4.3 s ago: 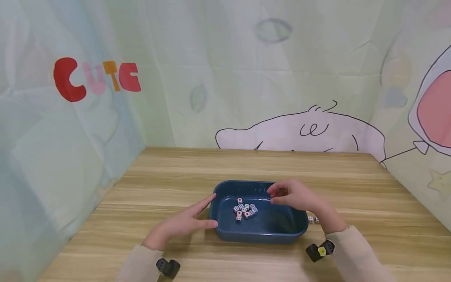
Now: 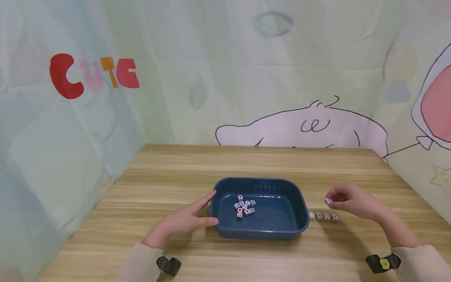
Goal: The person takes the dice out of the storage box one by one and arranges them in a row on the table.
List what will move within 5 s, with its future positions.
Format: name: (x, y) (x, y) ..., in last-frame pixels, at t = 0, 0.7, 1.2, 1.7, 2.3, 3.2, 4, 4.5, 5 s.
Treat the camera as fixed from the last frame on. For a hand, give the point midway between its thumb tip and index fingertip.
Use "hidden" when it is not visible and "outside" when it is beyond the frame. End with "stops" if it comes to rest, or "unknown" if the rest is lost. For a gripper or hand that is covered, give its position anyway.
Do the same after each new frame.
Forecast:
small white die: (329, 201) (344, 211) (344, 216) stops
right hand: (316, 203) (333, 211) (333, 216) (331, 218) (335, 201) (288, 190) (252, 199) (245, 207) (244, 210)

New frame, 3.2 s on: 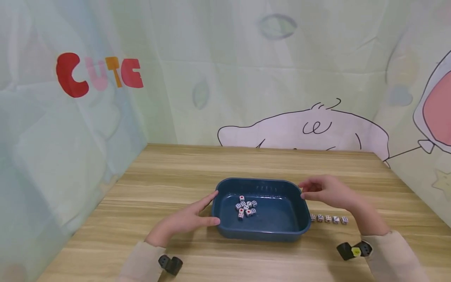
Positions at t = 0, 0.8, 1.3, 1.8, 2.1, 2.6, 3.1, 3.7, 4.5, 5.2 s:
small white die: (253, 211) (253, 211) (253, 211) (253, 211) (254, 210) (254, 210) (263, 203) (309, 195) (347, 206) (354, 217)
right hand: (290, 191) (253, 200) (246, 207) (246, 210) (245, 211) (246, 211) (254, 203) (299, 197) (335, 208) (342, 218)

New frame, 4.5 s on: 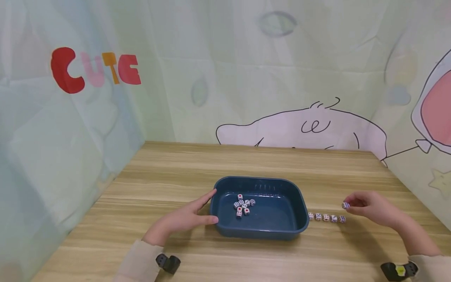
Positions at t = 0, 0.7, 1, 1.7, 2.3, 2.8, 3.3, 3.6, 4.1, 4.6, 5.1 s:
small white die: (345, 205) (351, 216) stops
right hand: (333, 207) (340, 217) (339, 218) (341, 208) (312, 190) (280, 189) (255, 198) (244, 202) (240, 209) stops

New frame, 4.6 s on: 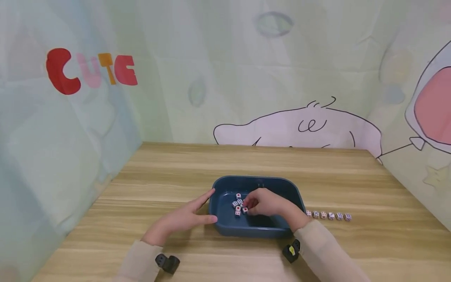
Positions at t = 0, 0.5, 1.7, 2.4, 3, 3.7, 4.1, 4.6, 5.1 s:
small white die: (245, 210) (246, 210) (250, 206) (311, 192) (351, 202) (357, 214) stops
right hand: (238, 209) (238, 210) (241, 206) (300, 194) (338, 204) (346, 213) (344, 216) (344, 216) (344, 200)

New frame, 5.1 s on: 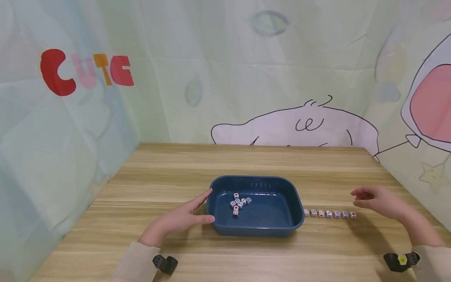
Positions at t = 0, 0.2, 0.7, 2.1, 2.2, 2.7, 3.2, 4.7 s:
right hand: (341, 198) (330, 195) (299, 190) (233, 206) (231, 207) (229, 210) (228, 211) (232, 210)

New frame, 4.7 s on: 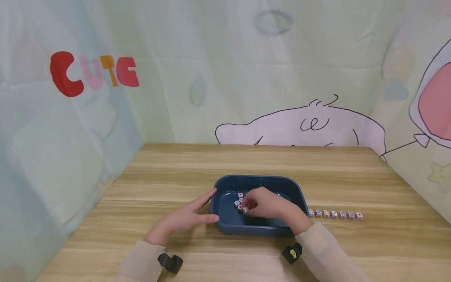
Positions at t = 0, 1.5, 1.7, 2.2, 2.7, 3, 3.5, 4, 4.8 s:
small white die: (245, 209) (352, 201) (362, 204) (367, 211) (367, 215) stops
right hand: (236, 209) (337, 203) (348, 206) (354, 211) (355, 215) (355, 214) (351, 197) (316, 190) (265, 188)

